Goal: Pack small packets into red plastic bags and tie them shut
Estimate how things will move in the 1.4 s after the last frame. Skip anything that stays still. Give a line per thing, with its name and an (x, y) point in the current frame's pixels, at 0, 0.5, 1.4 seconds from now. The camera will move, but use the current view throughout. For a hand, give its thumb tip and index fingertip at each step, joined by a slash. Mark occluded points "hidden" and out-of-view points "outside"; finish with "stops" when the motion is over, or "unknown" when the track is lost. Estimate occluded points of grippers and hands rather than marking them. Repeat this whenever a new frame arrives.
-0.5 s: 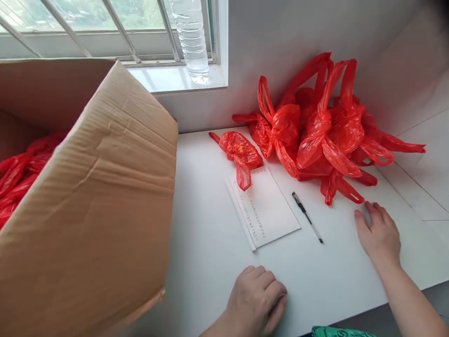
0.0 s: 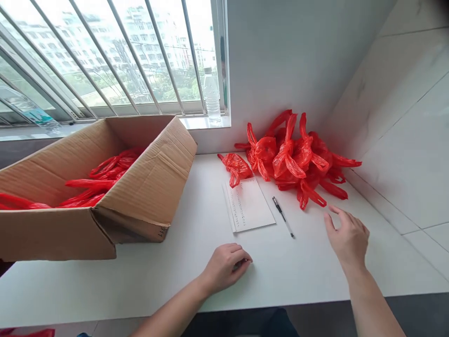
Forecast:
small tied red plastic bag: (236, 167) (232, 164) (233, 209)
left hand: (247, 260)/(249, 264) (247, 264)/(250, 266) (220, 209)/(222, 205)
right hand: (324, 214)/(326, 207) (233, 178)/(231, 177) (237, 206)/(239, 207)

